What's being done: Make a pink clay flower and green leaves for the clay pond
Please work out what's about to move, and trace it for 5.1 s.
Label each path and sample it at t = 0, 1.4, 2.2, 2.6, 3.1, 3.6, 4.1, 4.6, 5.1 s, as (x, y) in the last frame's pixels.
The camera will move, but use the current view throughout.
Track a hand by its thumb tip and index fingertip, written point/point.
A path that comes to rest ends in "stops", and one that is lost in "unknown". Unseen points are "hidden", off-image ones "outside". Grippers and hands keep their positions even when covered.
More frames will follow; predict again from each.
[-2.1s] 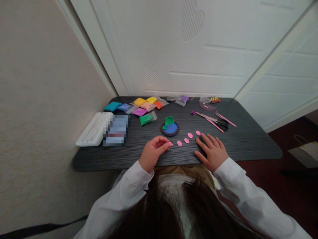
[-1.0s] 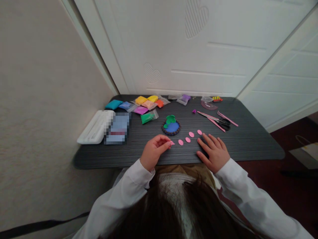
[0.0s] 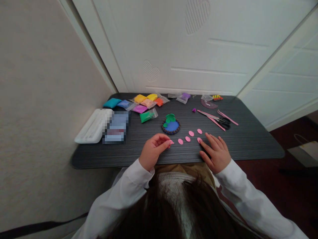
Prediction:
pink clay petal: (171, 142) (171, 142) (171, 141) (170, 141) (159, 137) stops
left hand: (170, 142)/(170, 140) (169, 142)/(171, 139) (170, 142)/(170, 139) (168, 141)/(169, 138) (161, 139)/(163, 134) (180, 146)/(180, 142) (180, 145)/(181, 143) (177, 141)/(177, 141) (177, 142)/(178, 142)
right hand: (203, 152)/(200, 140) (182, 139)/(182, 139) (181, 140)/(181, 140) (181, 140)/(181, 141) (183, 137)/(181, 138) (184, 142)/(182, 141) (188, 141)/(186, 139) (188, 138)/(190, 137) (188, 138)/(189, 137)

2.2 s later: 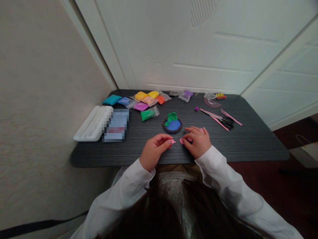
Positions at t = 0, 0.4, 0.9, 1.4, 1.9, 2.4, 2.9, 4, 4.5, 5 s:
pink clay petal: (173, 141) (172, 141) (160, 136) stops
pink clay petal: (190, 139) (190, 139) (190, 139) (190, 139) (190, 139) (190, 139) (188, 138) (186, 143) (186, 146) (191, 146)
left hand: (172, 142)/(172, 139) (170, 141)/(171, 138) (163, 138)/(165, 133) (183, 148)/(183, 143) (183, 146)/(184, 144) (179, 142)/(179, 141) (179, 142)/(180, 142) (181, 146)/(183, 146) (182, 147)/(184, 146) (184, 150)/(185, 148)
right hand: (183, 140)/(183, 140) (183, 140)/(183, 141) (185, 137)/(184, 138) (187, 143)/(185, 142) (192, 142)/(189, 140) (191, 138)/(193, 136) (190, 138)/(191, 137) (189, 143)/(187, 143) (191, 145)/(188, 141) (193, 148)/(191, 147)

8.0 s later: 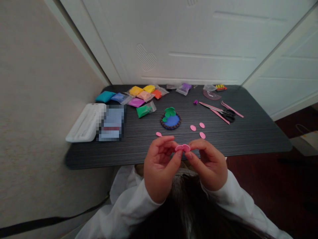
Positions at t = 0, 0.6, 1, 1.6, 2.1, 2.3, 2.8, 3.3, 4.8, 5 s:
pink clay petal: (179, 148) (180, 150) (181, 147) (178, 146) (180, 148) (180, 148) (180, 149) (183, 151) stops
left hand: (181, 153)/(173, 139) (179, 155)/(175, 140) (181, 154)/(179, 143) (180, 152)/(177, 142) (181, 154)/(178, 143) (182, 155)/(178, 143) (181, 156)/(179, 145) (182, 159)/(180, 145) (185, 157)/(179, 142) (185, 155)/(179, 141)

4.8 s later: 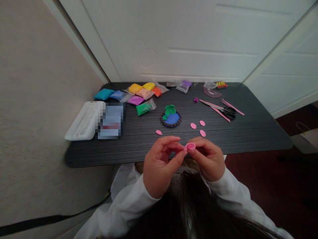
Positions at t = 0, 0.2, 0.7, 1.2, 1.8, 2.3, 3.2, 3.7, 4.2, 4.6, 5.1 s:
pink clay petal: (186, 149) (185, 148) (184, 146) (176, 141) (177, 141) (178, 144) (173, 141) (171, 139) (171, 137) (171, 138) (175, 140)
pink clay petal: (191, 146) (190, 147) (189, 146) (180, 138) (179, 137) (182, 140) (176, 137) (174, 135) (173, 133) (174, 134) (177, 137)
pink clay petal: (193, 125) (193, 125) (193, 125) (193, 125) (192, 125) (192, 123) (185, 137) stops
left hand: (185, 154)/(179, 140) (186, 153)/(179, 139) (185, 151)/(185, 145) (179, 145)/(176, 139) (178, 145)/(176, 140) (178, 146)/(176, 140) (174, 143)/(172, 139) (173, 143)/(171, 138) (172, 140)/(170, 136) (172, 141)/(170, 138) (175, 144)/(173, 139)
right hand: (189, 151)/(188, 149) (189, 151)/(187, 149) (188, 151)/(189, 149) (202, 125)/(201, 124) (194, 125)/(194, 125) (194, 124)/(193, 122) (186, 140)/(186, 137) (184, 139)/(185, 137) (182, 141)/(184, 138) (184, 140)/(186, 139) (183, 140)/(184, 140)

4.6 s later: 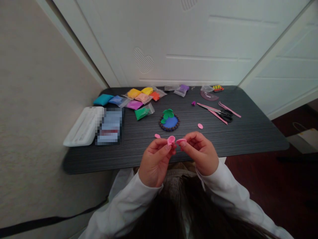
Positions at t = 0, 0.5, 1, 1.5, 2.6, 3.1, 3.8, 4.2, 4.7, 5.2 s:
pink clay petal: (169, 143) (173, 145) (178, 148) (172, 142) (172, 143) (173, 144) (174, 148) (175, 156) (178, 158) (171, 148)
pink clay petal: (172, 139) (175, 141) (181, 145) (174, 140) (173, 139) (174, 140) (173, 143) (175, 150) (177, 152) (172, 143)
pink clay petal: (181, 141) (181, 141) (182, 151) (180, 143) (178, 143) (178, 143) (179, 143) (181, 151) (183, 152) (177, 145)
left hand: (170, 145)/(168, 142) (173, 148)/(171, 144) (177, 152)/(176, 147) (172, 147)/(171, 142) (172, 146)/(170, 143) (172, 147)/(170, 143) (175, 151)/(171, 143) (176, 157)/(172, 148) (177, 160)/(170, 146) (174, 153)/(170, 145)
right hand: (182, 145)/(184, 142) (181, 144)/(182, 144) (184, 152)/(181, 148) (182, 146)/(183, 143) (178, 150)/(177, 145) (179, 151)/(176, 145) (180, 152)/(177, 148) (181, 159)/(178, 153) (183, 160)/(181, 155) (183, 159)/(181, 154)

